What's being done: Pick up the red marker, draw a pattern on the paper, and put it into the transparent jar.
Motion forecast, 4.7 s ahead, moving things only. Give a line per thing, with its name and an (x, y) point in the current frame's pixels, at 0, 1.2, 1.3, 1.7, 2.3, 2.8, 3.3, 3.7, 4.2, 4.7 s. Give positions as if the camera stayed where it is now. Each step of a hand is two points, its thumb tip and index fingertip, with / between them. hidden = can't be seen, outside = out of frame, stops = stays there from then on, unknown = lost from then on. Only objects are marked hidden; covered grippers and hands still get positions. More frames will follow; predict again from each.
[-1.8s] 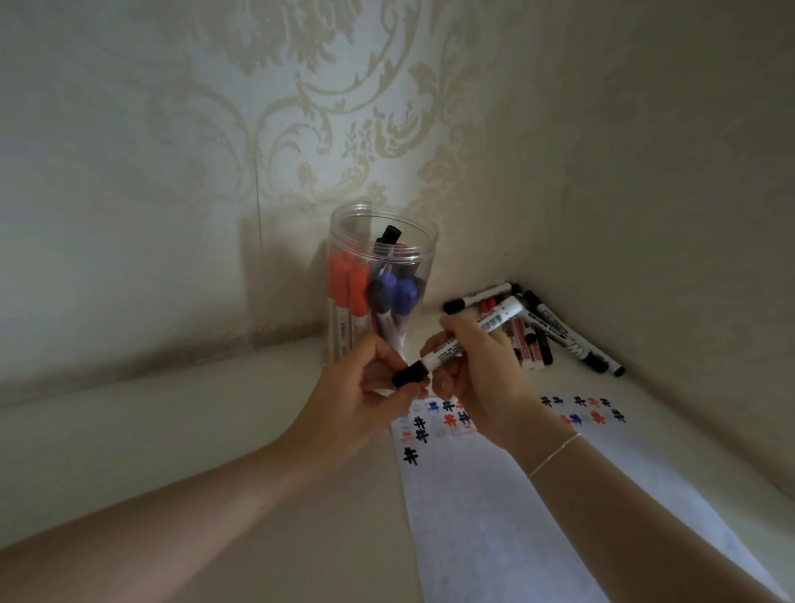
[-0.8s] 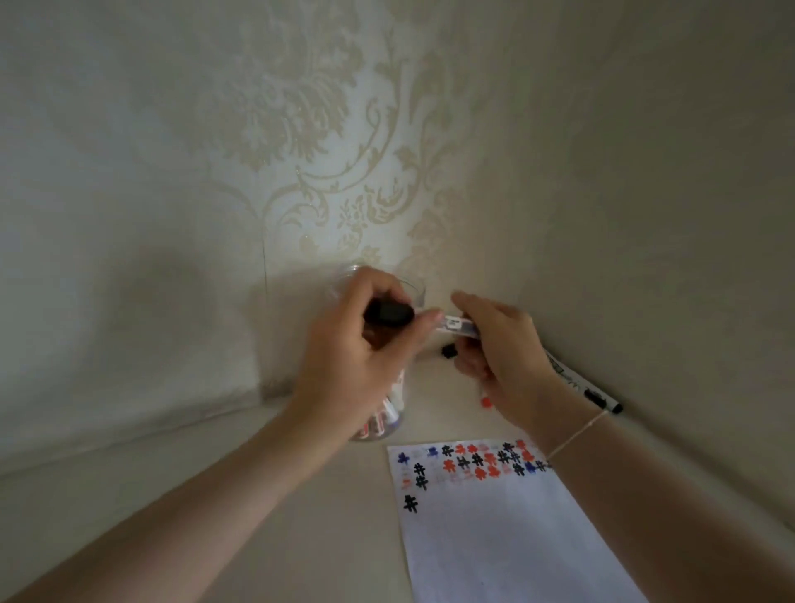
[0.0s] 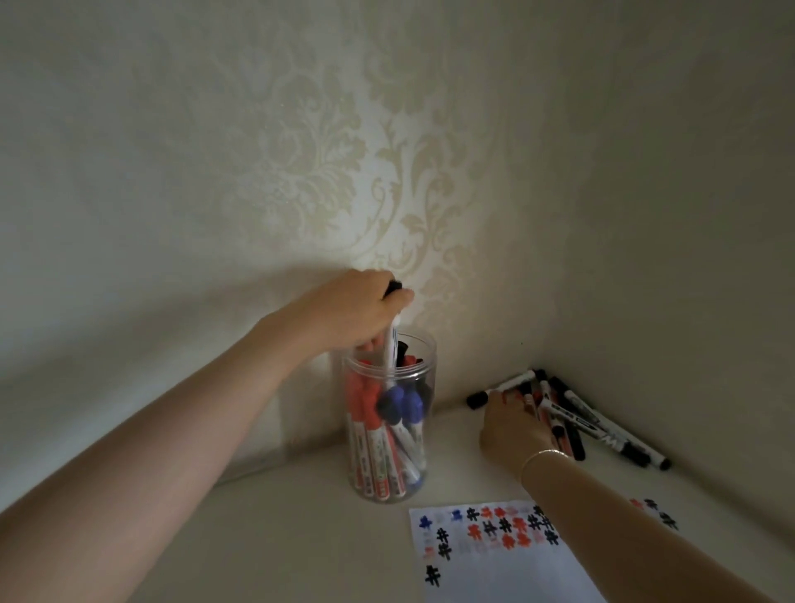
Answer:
black marker: (390, 338) (394, 354) stops
black marker cap: (393, 288) (397, 339) stops
slim red marker: hidden (503, 358) (529, 369) (540, 375) (587, 442) (502, 489) (485, 498) (482, 499) (486, 497) (525, 464)
red marker cap: hidden hidden hidden hidden (486, 487) (466, 490) stops
left hand: (412, 288)/(387, 311) (499, 352)/(478, 346) (509, 362)/(493, 355) (528, 389)/(529, 378) (475, 488)/(491, 436) outside/(491, 501) outside/(490, 508) outside/(487, 506) outside/(487, 509) outside/(470, 489)
right hand: (496, 422)/(502, 392) (513, 362)/(507, 356) (512, 342)/(521, 370) (498, 353)/(508, 379) (539, 417)/(542, 429) (460, 493)/(477, 511) (452, 510)/(468, 531) (449, 513)/(460, 533) (451, 510)/(469, 530) (500, 450)/(502, 432)

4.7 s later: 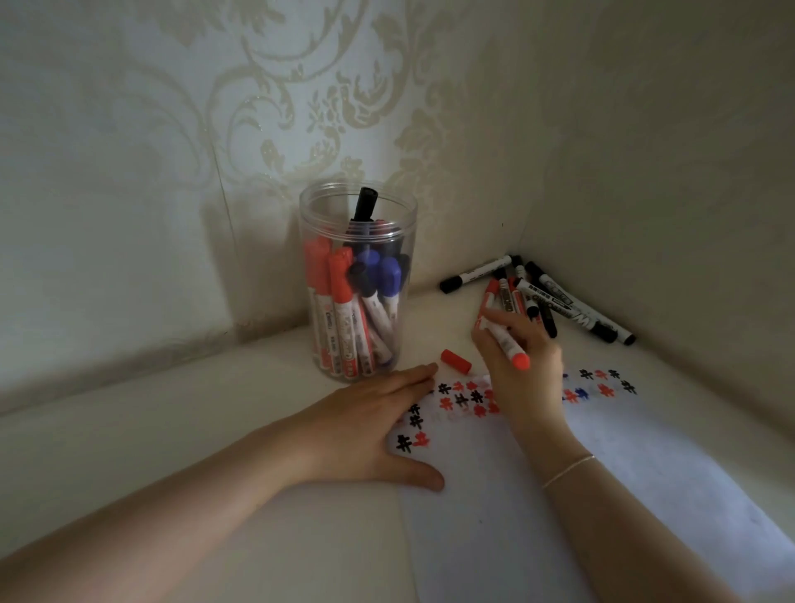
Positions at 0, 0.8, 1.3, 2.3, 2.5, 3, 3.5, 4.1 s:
slim red marker: (502, 339) (486, 362) (510, 356) (447, 362) (458, 321) (319, 98) (343, 205) (330, 233)
red marker cap: (456, 362) (420, 380) (419, 369) hidden hidden outside hidden hidden
left hand: (447, 483)/(443, 365) (423, 391)/(431, 370) (420, 384)/(423, 366) (424, 350)/(399, 384) (434, 309)/(401, 350) (339, 49)/(305, 49) (355, 190)/(351, 174) (349, 218)/(349, 203)
right hand: (477, 327)/(480, 309) (429, 351)/(438, 345) (491, 340)/(499, 367) (468, 319)/(478, 357) (472, 282)/(488, 313) (390, 148)/(378, 139) (370, 196)/(368, 195) (357, 212)/(355, 210)

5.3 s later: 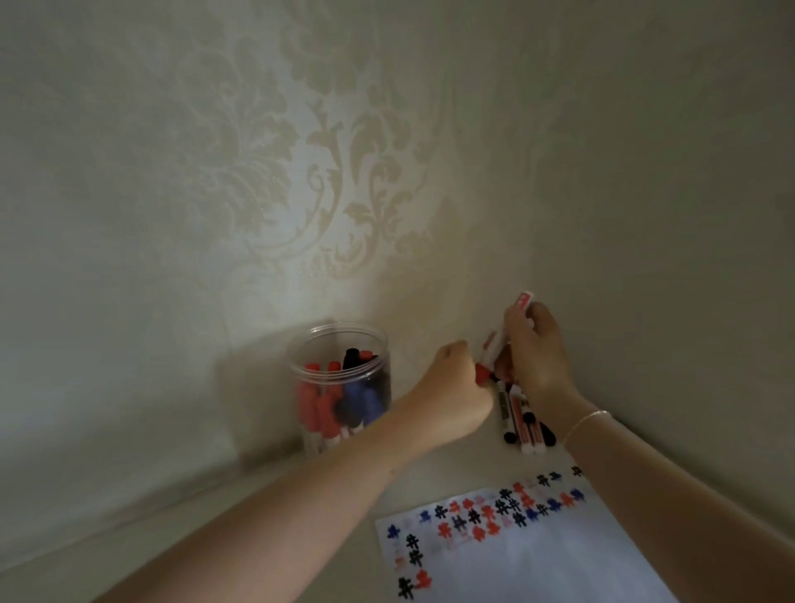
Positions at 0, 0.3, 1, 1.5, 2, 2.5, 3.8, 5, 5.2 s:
red marker: (502, 338) (504, 345) (513, 375) (508, 385) (557, 388) (535, 396) (478, 477) (478, 480) (471, 483)
red marker cap: (482, 374) (471, 380) hidden hidden hidden (405, 468) stops
left hand: (489, 382)/(478, 357) (498, 375)/(490, 385) (509, 403)/(511, 432) (496, 406)/(497, 429) (468, 457)/(478, 415) (457, 522)/(452, 453) outside/(445, 494) outside/(451, 508) outside/(450, 506)
right hand: (507, 310)/(507, 326) (463, 341)/(494, 350) (472, 380)/(487, 399) (463, 388)/(484, 404) (534, 374)/(541, 390) (502, 368)/(501, 387) (440, 495)/(456, 511) (434, 492)/(449, 513) (431, 496)/(452, 521)

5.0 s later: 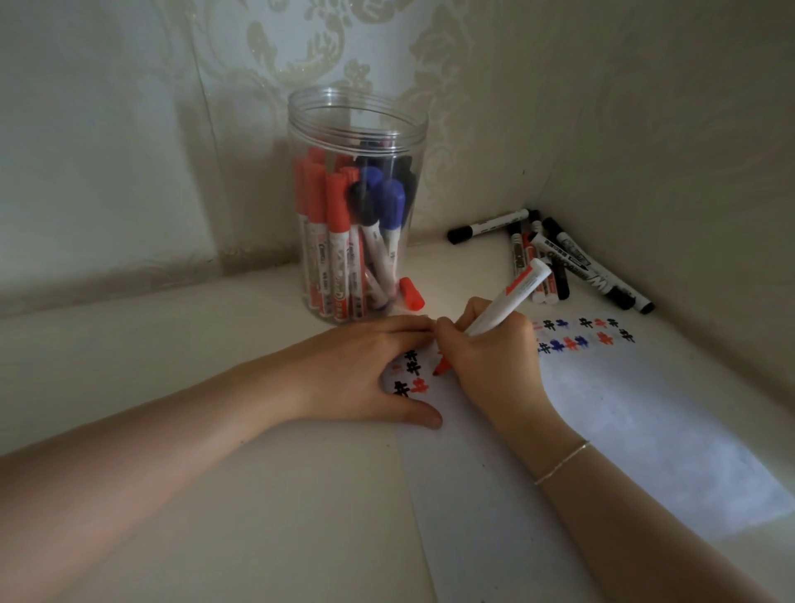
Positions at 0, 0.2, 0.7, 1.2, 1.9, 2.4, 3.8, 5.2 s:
red marker: (494, 316) (487, 317) (545, 318) (497, 323) (501, 319) (496, 324) (490, 256) (442, 278)
red marker cap: (411, 293) (411, 293) (411, 293) (411, 293) (411, 293) (411, 293) (437, 315) (393, 297)
left hand: (451, 422)/(461, 339) (450, 423)/(460, 337) (447, 420)/(450, 316) (451, 422)/(460, 325) (447, 421)/(449, 319) (450, 422)/(453, 319) (436, 343)/(426, 280) (407, 302)/(406, 307)
right hand: (443, 322)/(459, 342) (440, 326)/(463, 348) (480, 277)/(481, 322) (447, 325)/(464, 351) (458, 328)/(482, 346) (448, 329)/(467, 348) (448, 315)/(456, 316) (469, 218)/(462, 252)

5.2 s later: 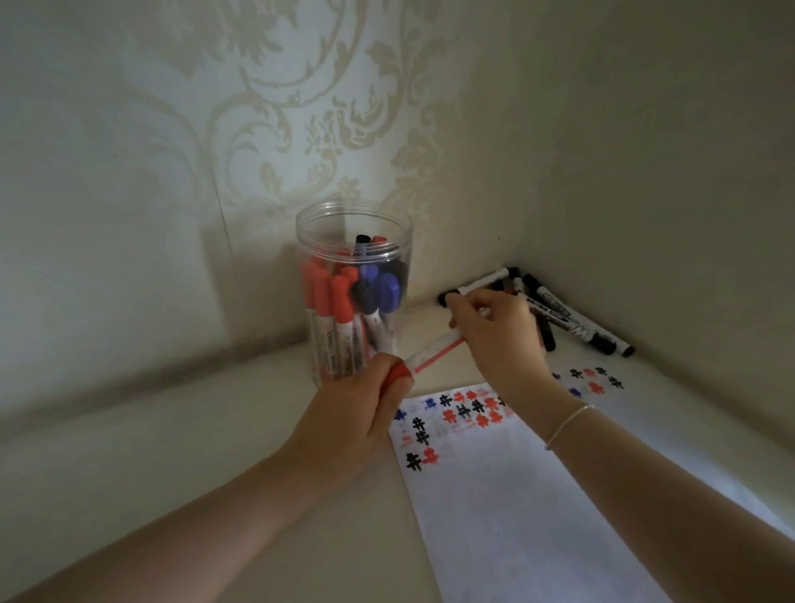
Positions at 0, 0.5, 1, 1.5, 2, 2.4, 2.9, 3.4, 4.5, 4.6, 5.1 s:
red marker: (436, 351) (451, 366) (371, 68) (345, 214) (347, 263) hidden hidden hidden hidden hidden hidden
red marker cap: (395, 375) (414, 403) outside hidden hidden hidden hidden hidden hidden hidden hidden
red marker: hidden hidden hidden (503, 299) (489, 269) (510, 223) (520, 287) (553, 330) (506, 385) stops
red marker cap: hidden hidden hidden hidden (465, 292) hidden hidden hidden (408, 365) stops
left hand: (408, 379)/(407, 380) (444, 394)/(431, 414) (372, 15)/(342, 8) (343, 166)/(353, 188) (345, 243)/(357, 239) (516, 259)/(486, 272) (528, 324)/(521, 301) (444, 371)/(469, 332) (462, 491)/(434, 420) stops
right hand: (453, 295)/(451, 325) (475, 316)/(503, 340) (462, 224)/(461, 241) (484, 326)/(507, 286) (518, 228)/(522, 226) (545, 154)/(564, 166) (493, 268)/(526, 279) (529, 307)/(527, 316) (460, 400)/(478, 414) stops

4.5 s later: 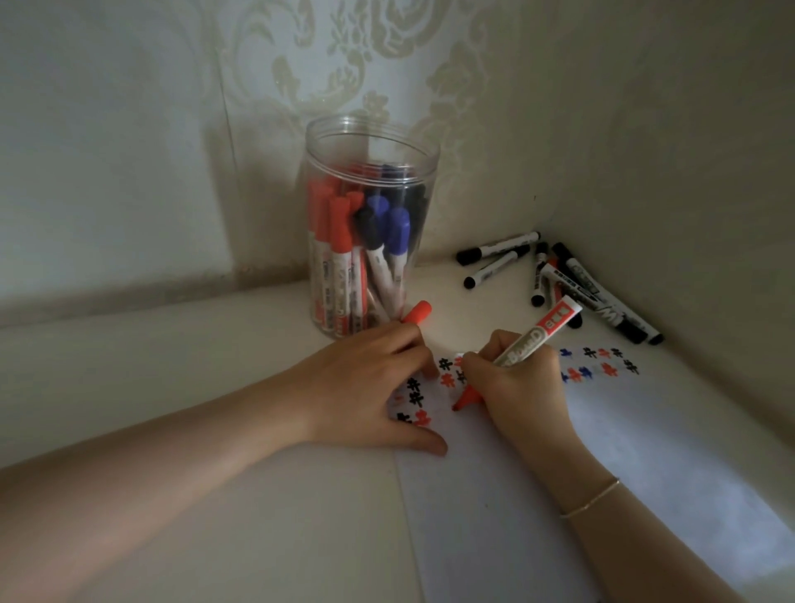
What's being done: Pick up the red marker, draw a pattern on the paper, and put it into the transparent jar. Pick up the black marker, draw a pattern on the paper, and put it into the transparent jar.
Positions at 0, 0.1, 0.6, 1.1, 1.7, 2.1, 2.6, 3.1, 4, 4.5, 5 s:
red marker: (519, 352) (513, 352) (513, 352) (556, 337) (586, 323) (592, 338) (551, 326) (523, 327) (391, 79) (398, 90) (374, 137)
red marker cap: (417, 313) (417, 313) (419, 313) (425, 308) (465, 330) (481, 325) (484, 318) (465, 308) outside outside (389, 86)
slim black marker: (496, 266) (496, 266) (496, 266) (496, 266) (496, 266) (496, 266) (496, 266) (496, 266) (494, 266) (475, 205) (510, 43)
left hand: (455, 451)/(436, 376) (454, 451)/(437, 377) (454, 450)/(432, 376) (432, 376)/(430, 348) (441, 328)/(450, 316) (484, 331)/(492, 309) (512, 323)/(519, 330) (507, 301)/(487, 336) outside outside (402, 93)/(415, 68)
right hand: (467, 360)/(484, 377) (467, 361)/(486, 379) (469, 361)/(487, 376) (489, 311)/(513, 334) (591, 296)/(589, 309) (607, 309)/(611, 327) (549, 300)/(556, 332) (557, 292)/(567, 341) (496, 277)/(485, 257) (464, 208)/(471, 192) outside

